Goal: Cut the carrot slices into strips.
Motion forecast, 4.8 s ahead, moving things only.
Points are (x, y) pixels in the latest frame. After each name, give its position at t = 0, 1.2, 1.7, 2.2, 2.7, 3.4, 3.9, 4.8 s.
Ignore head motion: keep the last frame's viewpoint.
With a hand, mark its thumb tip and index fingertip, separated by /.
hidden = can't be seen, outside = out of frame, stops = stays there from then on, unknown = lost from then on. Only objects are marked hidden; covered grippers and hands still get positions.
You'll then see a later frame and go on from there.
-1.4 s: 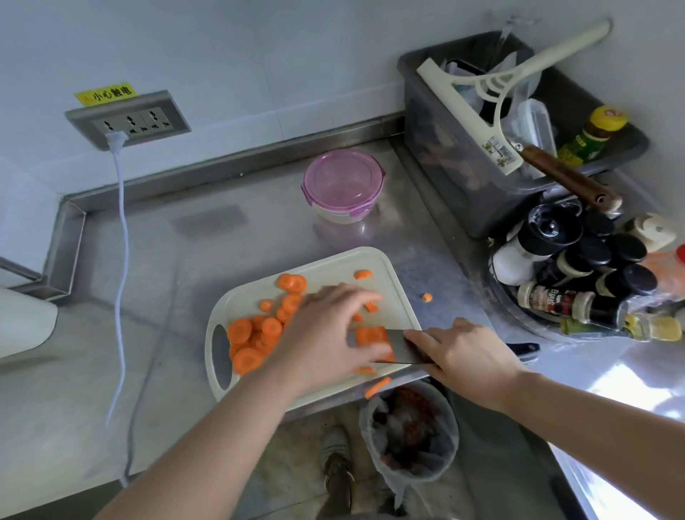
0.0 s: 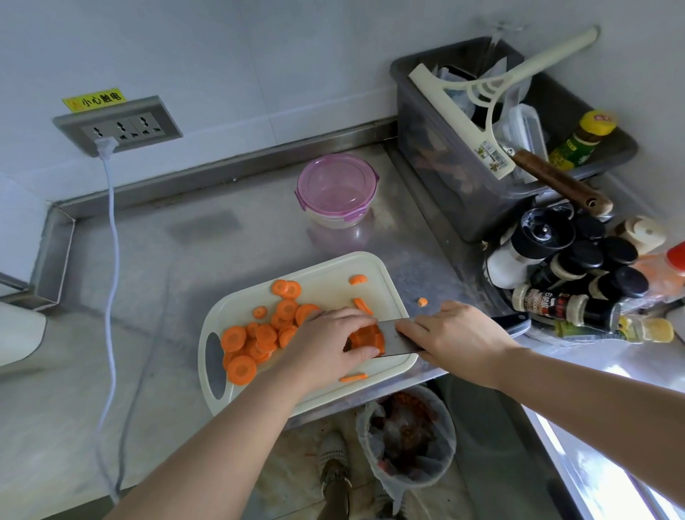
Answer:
kitchen knife with black handle: (400, 337) (412, 304) (404, 301) (417, 275) (421, 278) (409, 284) (406, 288) (393, 294)
pair of carrot strips: (361, 307) (361, 307) (361, 307) (365, 309) (367, 326) (350, 316) (351, 302) (351, 296)
single carrot strip: (352, 377) (352, 377) (357, 361) stops
left hand: (378, 343)/(379, 312) (341, 338)/(340, 333) (357, 349)/(358, 345) (357, 300)/(368, 299) (364, 324)/(366, 315) (347, 316)/(353, 309) (354, 304)/(350, 289) (352, 295)/(348, 285)
right hand: (428, 345)/(414, 333) (453, 320)/(432, 304) (434, 313)/(421, 296) (443, 298)/(436, 287) (445, 301)/(436, 296) (432, 305)/(423, 299) (427, 308)/(420, 308) (412, 313)/(408, 317)

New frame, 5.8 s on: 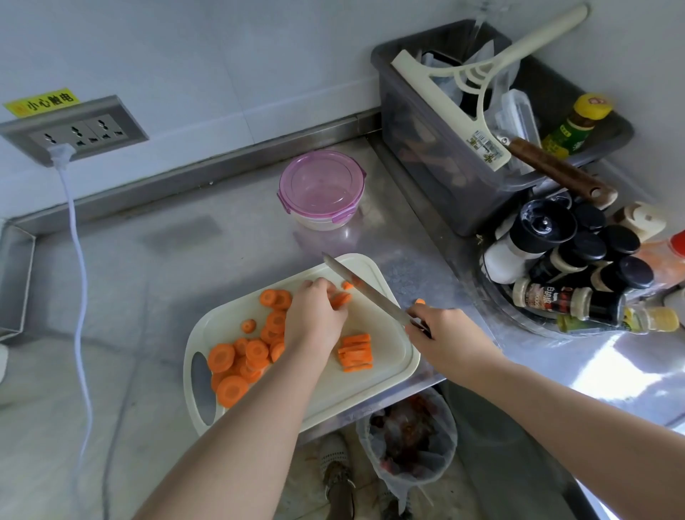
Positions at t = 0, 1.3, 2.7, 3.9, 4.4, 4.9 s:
kitchen knife with black handle: (385, 303) (374, 313) (372, 317) (391, 307) (402, 298) (403, 322)
pair of carrot strips: (340, 299) (340, 298) (338, 301) (350, 284) stops
left hand: (343, 296)/(334, 290) (337, 299)/(331, 296) (334, 298)/(325, 297) (330, 281)/(355, 290) (317, 302)/(326, 282) (360, 344)/(350, 323)
right hand: (411, 319)/(411, 326) (396, 325)/(393, 323) (402, 332)/(396, 329) (424, 318)/(419, 307) (436, 321)/(426, 306) (434, 343)/(428, 343)

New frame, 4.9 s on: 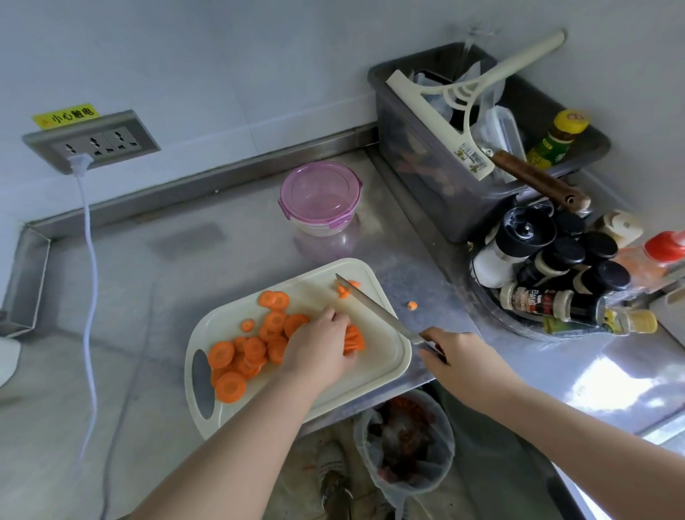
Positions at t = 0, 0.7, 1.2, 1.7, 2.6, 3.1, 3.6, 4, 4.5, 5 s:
kitchen knife with black handle: (394, 322) (370, 325) (368, 324) (364, 328) (361, 331) (360, 327) (359, 331) (357, 335) (358, 329) (351, 333)
bundle of carrot strips: (351, 339) (339, 316) (338, 315) (339, 317) (339, 318) (336, 319) (329, 319) (328, 323) stops
left hand: (354, 343)/(345, 323) (340, 321)/(326, 308) (343, 321)/(329, 301) (337, 320)/(332, 313) (339, 317)/(328, 313) (337, 318)/(330, 315) (332, 319)/(318, 312) (333, 319)/(324, 316) (333, 320)/(328, 317) (324, 323)/(315, 321)
right hand: (424, 342)/(418, 343) (389, 339)/(387, 340) (385, 340)/(382, 339) (379, 339)/(374, 337) (391, 358)/(380, 341) (379, 345)/(377, 340) (387, 353)/(380, 346) (384, 355)/(376, 346) (374, 345)/(377, 358) (374, 351)/(370, 351)

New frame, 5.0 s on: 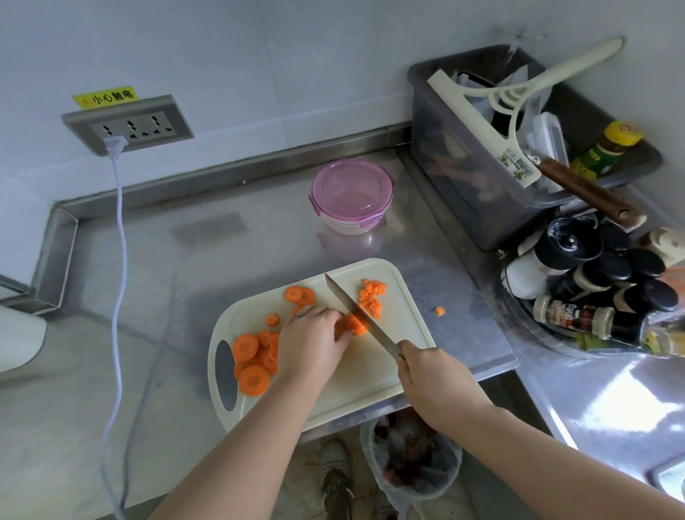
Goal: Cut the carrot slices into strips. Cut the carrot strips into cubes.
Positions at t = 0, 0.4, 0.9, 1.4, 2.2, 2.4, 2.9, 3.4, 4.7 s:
kitchen knife with black handle: (379, 335) (377, 338) (375, 337) (405, 306) (392, 324) (390, 319) (384, 323) (398, 312) (363, 296)
bundle of carrot strips: (351, 325) (351, 326) (353, 326) (366, 310) hidden hidden hidden hidden hidden
round carrot slice: hidden hidden hidden hidden (323, 325) (329, 323) (349, 348) stops
left hand: (351, 323)/(341, 320) (346, 328)/(340, 328) (346, 343)/(343, 338) (365, 315)/(360, 300) (329, 327)/(328, 296) (333, 326)/(336, 299) (301, 307)/(306, 301) (320, 280)/(344, 269) (254, 379)/(244, 371)
right hand: (402, 355)/(397, 354) (400, 361)/(394, 350) (398, 359)/(392, 354) (426, 323)/(427, 338) (412, 340)/(422, 359) (414, 332)/(417, 345) (415, 338)/(406, 329) (427, 331)/(422, 316) (378, 310)/(388, 331)

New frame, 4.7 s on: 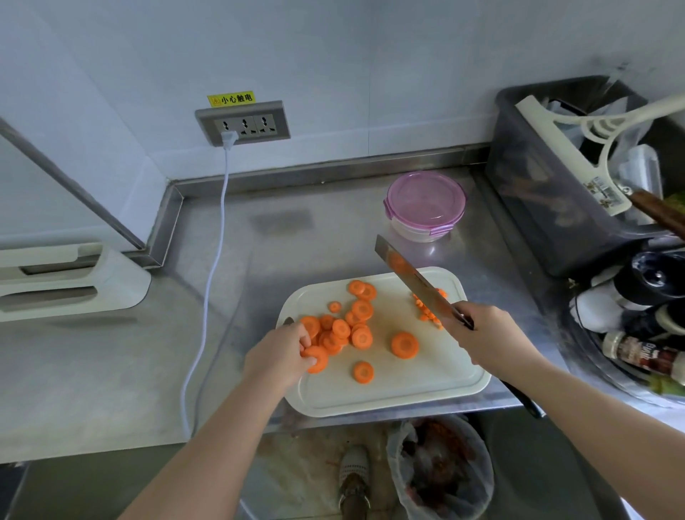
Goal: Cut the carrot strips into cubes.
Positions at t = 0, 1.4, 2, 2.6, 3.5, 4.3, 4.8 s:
kitchen knife with black handle: (428, 296) (438, 299) (451, 317) (433, 333) (436, 337) (431, 331) (428, 334)
round carrot slice: (404, 344) (404, 344) (404, 344) (404, 334) (408, 337) (406, 327) (407, 327)
large round carrot slice: (315, 358) (405, 343) (405, 343) (405, 332) (409, 335) (407, 325) (407, 325)
round carrot slice: hidden (308, 349) (402, 336) (404, 330) (407, 333) (405, 323) (405, 323)
left hand: (313, 355)/(307, 346) (306, 350)/(294, 327) (401, 333)/(401, 318) (413, 338)/(395, 300) (400, 327)/(399, 322) (401, 318)/(393, 314) (402, 317)/(393, 317)
right hand: (442, 312)/(449, 333) (452, 316)/(454, 334) (468, 342)/(472, 358) (446, 356)/(448, 365) (454, 354)/(453, 366) (450, 350)/(440, 332) (448, 357)/(440, 345)

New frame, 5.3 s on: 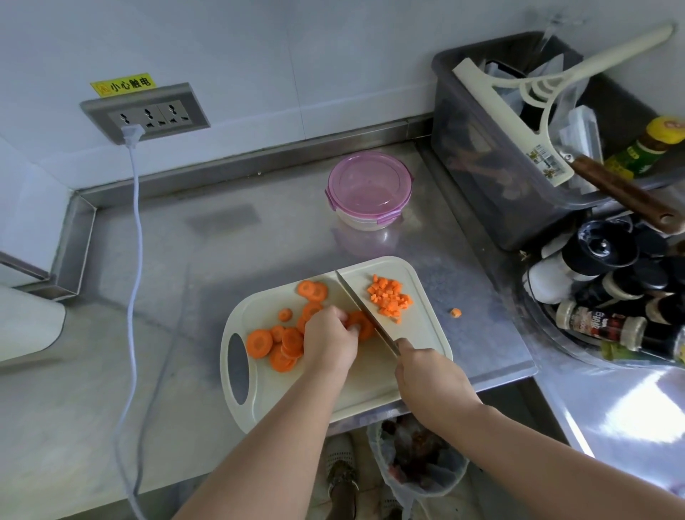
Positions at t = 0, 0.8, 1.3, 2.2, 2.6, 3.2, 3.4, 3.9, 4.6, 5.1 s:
kitchen knife with black handle: (381, 330) (421, 362) (449, 380) (435, 328) (420, 325) (418, 331) (407, 333) (384, 338) (372, 332) (373, 334)
round carrot slice: (361, 327) (391, 349) (379, 333) (361, 330) (362, 330) (356, 324) (355, 323) (354, 339) (355, 334) (356, 334)
large round carrot slice: (361, 325) (391, 348) (379, 332) (361, 327) (362, 329) (356, 323) (355, 322) (354, 337) (355, 332) (356, 331)
round carrot slice: (360, 323) (389, 346) (377, 330) (360, 324) (362, 326) (356, 320) (354, 320) (353, 334) (354, 329) (355, 329)
left hand: (353, 318)/(344, 311) (398, 351)/(400, 334) (387, 331)/(389, 322) (344, 317)/(346, 310) (359, 337)/(371, 303) (357, 327)/(344, 299) (357, 319)/(334, 298) (344, 333)/(341, 343) (349, 333)/(348, 333) (345, 333)/(347, 332)
right hand: (404, 354)/(398, 344) (478, 377)/(447, 350) (512, 406)/(477, 375) (462, 350)/(473, 376) (446, 346)/(450, 368) (441, 350)/(447, 373) (430, 353)/(432, 376) (400, 361)/(396, 368) (394, 356)/(383, 335) (397, 363)/(387, 336)

